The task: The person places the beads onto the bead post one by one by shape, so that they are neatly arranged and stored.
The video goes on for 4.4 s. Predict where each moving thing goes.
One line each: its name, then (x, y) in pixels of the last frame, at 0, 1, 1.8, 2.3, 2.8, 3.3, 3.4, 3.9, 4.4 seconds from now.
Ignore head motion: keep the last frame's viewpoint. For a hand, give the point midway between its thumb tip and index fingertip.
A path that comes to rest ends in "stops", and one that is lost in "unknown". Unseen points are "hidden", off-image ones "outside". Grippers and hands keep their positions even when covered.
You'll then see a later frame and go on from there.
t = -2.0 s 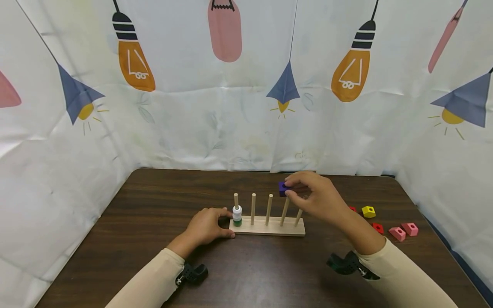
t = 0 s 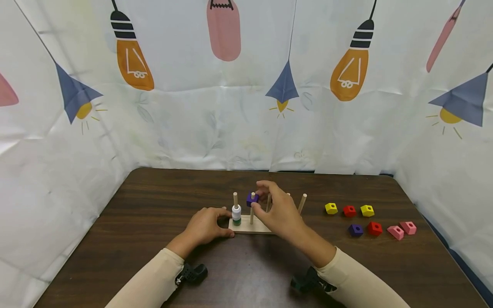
purple square bead: (252, 200) (251, 221) stops
purple square bead: (356, 230) (356, 230) (356, 230) (356, 230) (356, 230) (356, 230) (356, 230) (343, 229) (326, 217)
right hand: (247, 196) (252, 207) (260, 228) (286, 238) (329, 227) (347, 232) (347, 232) (334, 233) (320, 221)

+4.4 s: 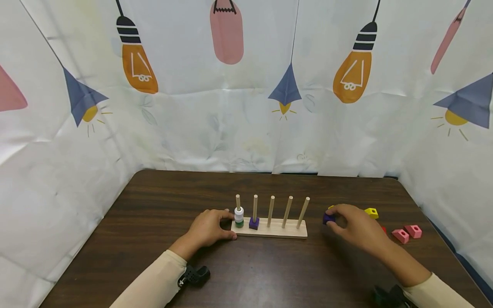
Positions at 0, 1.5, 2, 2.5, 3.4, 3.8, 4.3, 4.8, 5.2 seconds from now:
purple square bead: (329, 220) (305, 194) (291, 195) (277, 195) (258, 192) (256, 197) (254, 203) (255, 213) (254, 219)
right hand: (323, 223) (298, 196) (284, 198) (269, 198) (249, 195) (245, 198) (244, 199) (256, 199) (255, 206)

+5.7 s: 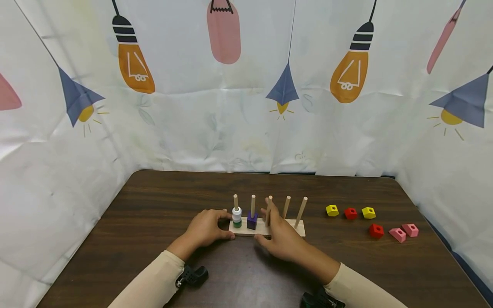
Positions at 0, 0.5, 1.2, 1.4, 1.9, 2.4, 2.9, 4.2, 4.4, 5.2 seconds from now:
red square bead: (377, 231) (377, 231) (377, 231) (377, 231) (376, 230) (367, 231) (347, 231) (318, 208) (317, 204) (309, 191)
right hand: (254, 218) (266, 239) (321, 235) (340, 230) (367, 232) (360, 235) (340, 235) (313, 212) (313, 208) (305, 194)

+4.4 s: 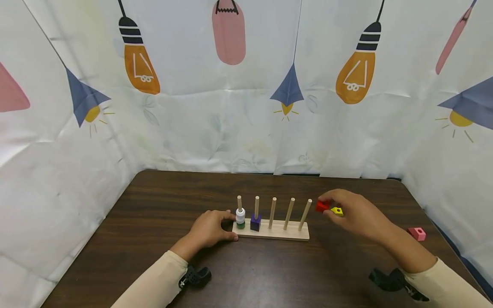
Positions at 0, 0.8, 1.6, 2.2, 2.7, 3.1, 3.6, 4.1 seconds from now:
red square bead: (322, 206) (314, 193) (289, 195) (275, 196) (263, 195) (257, 197) (256, 200) (256, 208)
right hand: (317, 210) (309, 196) (283, 197) (267, 199) (254, 197) (249, 200) (247, 200) (255, 196)

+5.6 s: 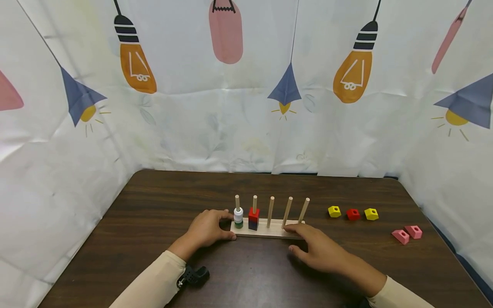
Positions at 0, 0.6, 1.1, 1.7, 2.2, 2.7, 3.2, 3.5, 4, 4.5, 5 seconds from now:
yellow triangular bead: (334, 211) (334, 211) (334, 211) (330, 210) (322, 198) (311, 186) (294, 185) (284, 188) (273, 193) (270, 199) (270, 201)
right hand: (279, 241) (312, 229) (329, 214) (327, 212) (320, 200) (309, 189) (292, 188) (281, 191) (270, 195) (266, 202) (264, 202)

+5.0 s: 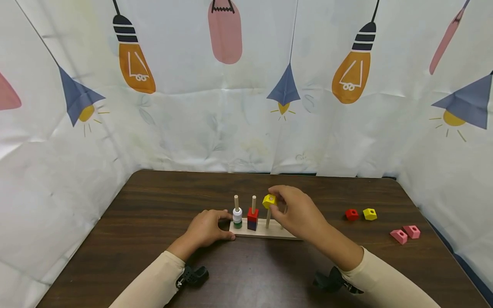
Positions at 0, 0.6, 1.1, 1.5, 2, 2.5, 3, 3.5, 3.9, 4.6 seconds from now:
yellow triangular bead: (269, 201) (269, 209) (268, 220) (267, 223) stops
red triangular bead: (351, 215) (351, 215) (351, 215) (351, 215) (351, 215) (351, 215) (351, 215) (351, 215) (349, 214) (331, 208)
right hand: (263, 203) (273, 198) (271, 208) (269, 211) (270, 214) (280, 233) (309, 236) (341, 215) (344, 218) (327, 210)

